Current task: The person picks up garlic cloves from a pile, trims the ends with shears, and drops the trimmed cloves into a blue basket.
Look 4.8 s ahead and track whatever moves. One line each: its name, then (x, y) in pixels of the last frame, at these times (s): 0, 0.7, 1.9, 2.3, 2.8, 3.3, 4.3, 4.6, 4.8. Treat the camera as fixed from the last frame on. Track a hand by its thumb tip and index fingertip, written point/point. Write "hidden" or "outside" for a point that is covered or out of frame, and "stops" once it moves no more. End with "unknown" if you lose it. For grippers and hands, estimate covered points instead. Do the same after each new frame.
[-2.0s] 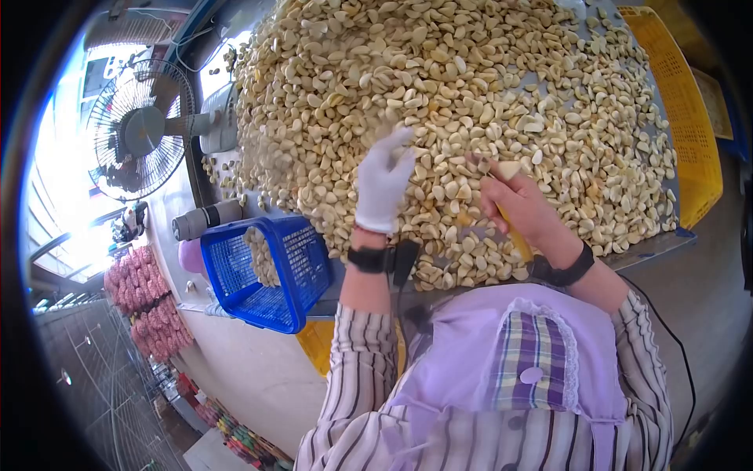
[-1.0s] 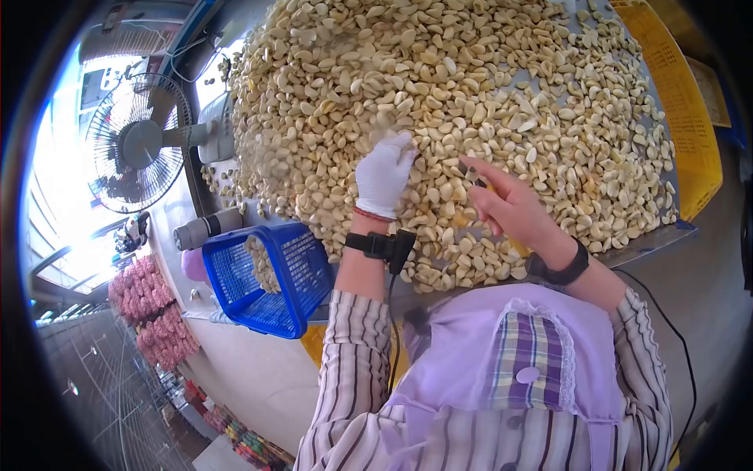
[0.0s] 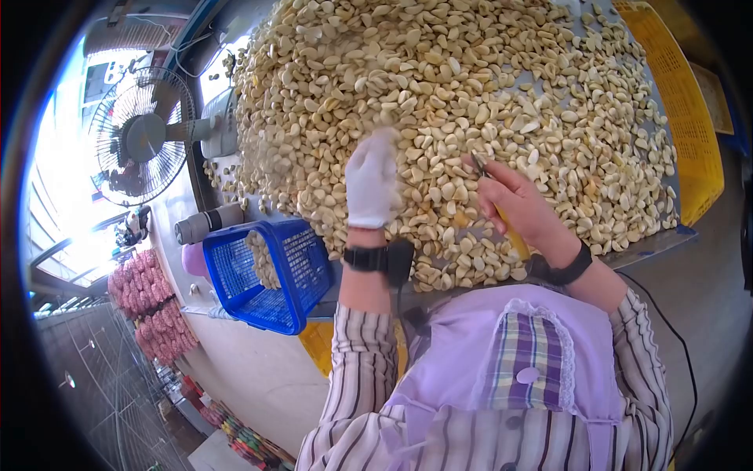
yellow-handled trimming cutter: (500, 210) (482, 211) (486, 205) (495, 210) (505, 203) (486, 203) (490, 220) (504, 214) (510, 202)
garlic clove: hidden (452, 193) (461, 178) (467, 166) hidden hidden hidden hidden hidden
garlic clove: hidden hidden hidden hidden hidden (446, 167) (461, 192) hidden hidden
handful of garlic cloves: hidden hidden hidden hidden hidden hidden hidden (310, 250) (216, 267)
left hand: (392, 146)/(391, 143) (443, 202)/(444, 190) (456, 189)/(447, 173) (465, 170)/(454, 163) (394, 127)/(377, 114) (424, 166)/(432, 172) (459, 201)/(451, 183) (316, 243)/(310, 230) (227, 252)/(210, 254)
right hand: (485, 186)/(468, 168) (463, 220)/(447, 182) (470, 211)/(460, 164) (479, 188)/(466, 158) (496, 171)/(479, 164) (467, 209)/(464, 158) (475, 210)/(455, 172) (487, 183)/(470, 161) (496, 168)/(478, 148)

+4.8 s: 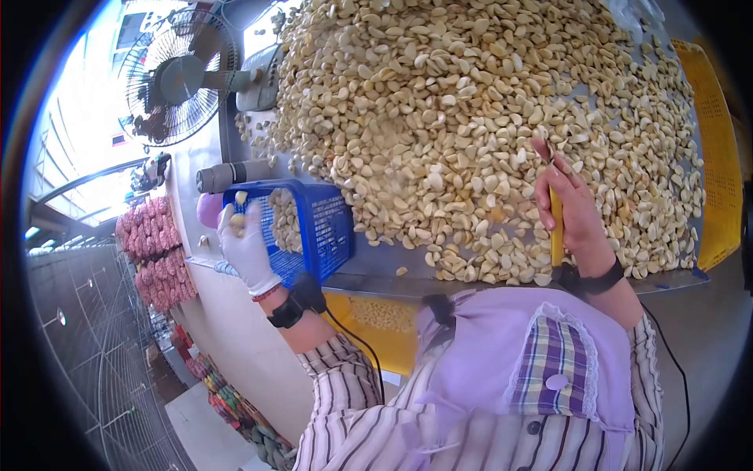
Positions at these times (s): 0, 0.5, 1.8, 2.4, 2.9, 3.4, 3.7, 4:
yellow-handled trimming cutter: (555, 206) (533, 220) (520, 222) (506, 229) (519, 225) (513, 229) (503, 234) (506, 237)
garlic clove: hidden hidden hidden hidden hidden hidden (459, 211) (475, 216)
left hand: (252, 205)/(233, 204) (440, 188)/(433, 179) (445, 161)/(439, 159) (466, 209)/(460, 199) (337, 196)/(344, 192) (379, 197)/(381, 191) (454, 220)/(447, 206) (471, 225)/(461, 211)
right hand: (549, 170)/(532, 147) (518, 195)/(508, 167) (502, 205)/(496, 177) (489, 234)/(474, 187) (502, 208)/(487, 181) (495, 221)/(481, 191) (487, 245)/(473, 198) (487, 246)/(469, 201)

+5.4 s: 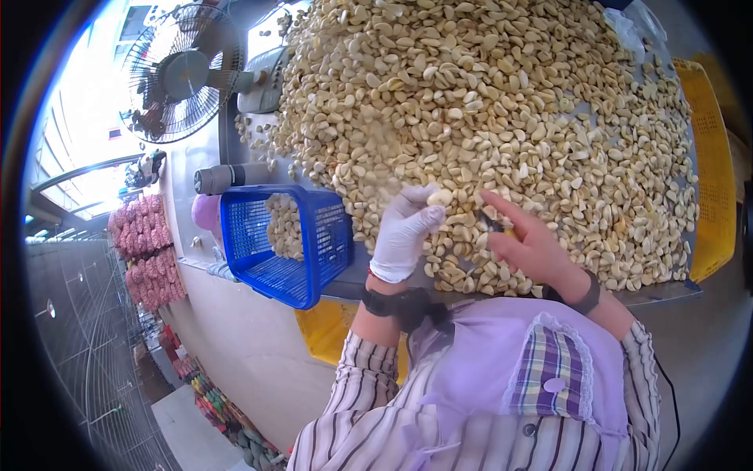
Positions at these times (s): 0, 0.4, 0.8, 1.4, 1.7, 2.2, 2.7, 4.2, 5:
garlic clove: (439, 199) (481, 213) hidden hidden hidden hidden hidden hidden hidden
garlic clove: hidden hidden hidden (339, 167) (390, 171) (480, 211) (469, 208) hidden hidden
left hand: (436, 209)/(435, 192) (469, 226)/(470, 212) (390, 216)/(398, 196) (359, 171)/(355, 172) (384, 180)/(384, 169) (475, 231)/(468, 211) (464, 211)/(468, 201) (389, 164)/(381, 154) (442, 256)/(450, 253)
right hand: (493, 238)/(483, 196) (493, 244)/(479, 196) (509, 216)/(498, 188) (505, 219)/(494, 192) (504, 226)/(492, 196) (492, 241)/(478, 197) (496, 249)/(485, 196) (514, 219)/(496, 194) (498, 238)/(481, 203)

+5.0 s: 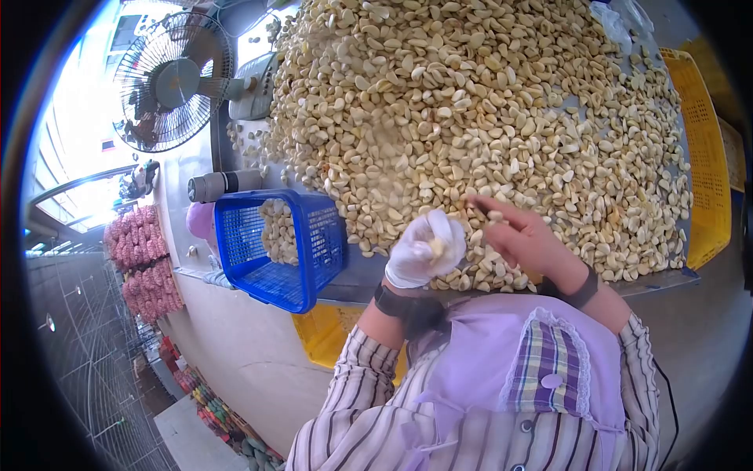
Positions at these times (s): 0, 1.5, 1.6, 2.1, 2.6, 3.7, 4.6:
yellow-handled trimming cutter: (508, 235) (510, 235) (509, 237) (516, 234) (505, 246) (532, 225) (498, 241)
garlic clove: (437, 246) (472, 218) (473, 219) hidden hidden hidden hidden
garlic clove: hidden hidden hidden (449, 207) (472, 228) hidden hidden
left hand: (435, 253)/(443, 250) (469, 227)/(474, 210) (469, 231)/(477, 214) (446, 220)/(447, 197) (475, 244)/(462, 221) (373, 184)/(368, 179) (452, 210)/(461, 216)
right hand: (491, 233)/(472, 199) (491, 242)/(475, 195) (492, 237)/(475, 197) (500, 232)/(485, 191) (487, 254)/(466, 207) (523, 196)/(506, 167) (484, 250)/(466, 204)

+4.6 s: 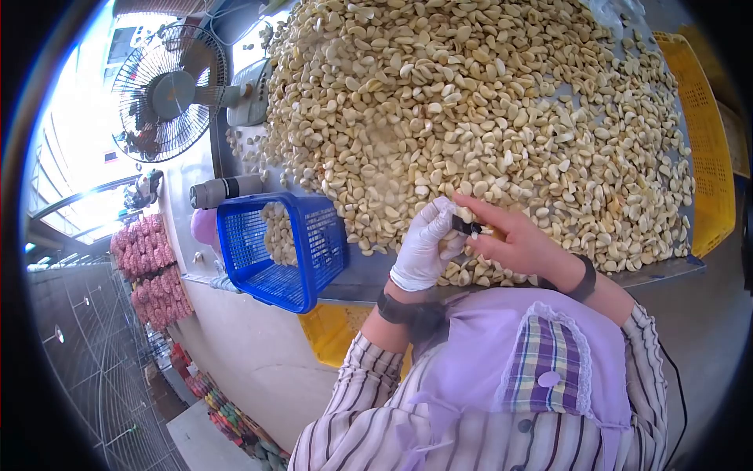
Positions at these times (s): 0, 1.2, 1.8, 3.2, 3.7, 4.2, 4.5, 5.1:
yellow-handled trimming cutter: (492, 234) (496, 228) (511, 221) (519, 222) (498, 234) (519, 227) (521, 222) (501, 230)
garlic clove: hidden hidden hidden hidden (427, 210) (400, 206) hidden hidden
left hand: (443, 205)/(453, 211) (442, 205)/(446, 189) (435, 223)/(441, 202) (406, 218)/(399, 210) (418, 218)/(417, 207) (419, 218)/(420, 208) (436, 175)/(428, 168) (456, 206)/(466, 201)
right hand: (477, 244)/(458, 198) (479, 235)/(469, 189) (492, 210)/(479, 180) (501, 189)/(490, 170) (481, 230)/(467, 187) (499, 199)/(484, 174) (506, 191)/(495, 166) (483, 239)/(473, 188)

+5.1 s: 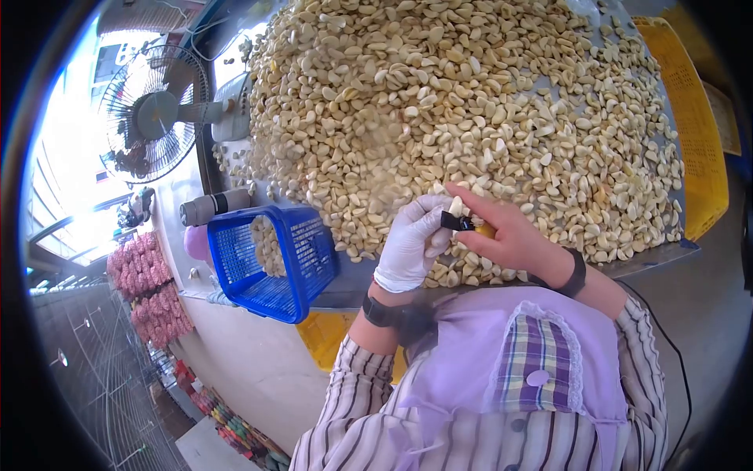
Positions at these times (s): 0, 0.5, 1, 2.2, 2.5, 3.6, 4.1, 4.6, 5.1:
yellow-handled trimming cutter: (482, 230) (568, 193) (569, 204) (559, 218) (549, 223) (549, 230) (560, 215) (566, 215) (569, 211)
garlic clove: hidden hidden hidden (486, 200) (487, 199) (402, 212) hidden hidden hidden
left hand: (435, 209)/(445, 203) (439, 181)/(434, 188) (471, 188)/(464, 174) (483, 209)/(484, 190) (482, 204)/(487, 193) (400, 222)/(403, 208) (351, 232)/(338, 223) (413, 249)/(422, 230) (507, 227)/(523, 211)
right hand: (465, 240)/(451, 190) (571, 149)/(554, 122) (574, 160)/(558, 132) (556, 185)/(545, 154) (539, 203)/(532, 168) (537, 203)/(523, 172) (557, 182)/(541, 153) (566, 180)/(547, 152) (571, 170)/(552, 146)

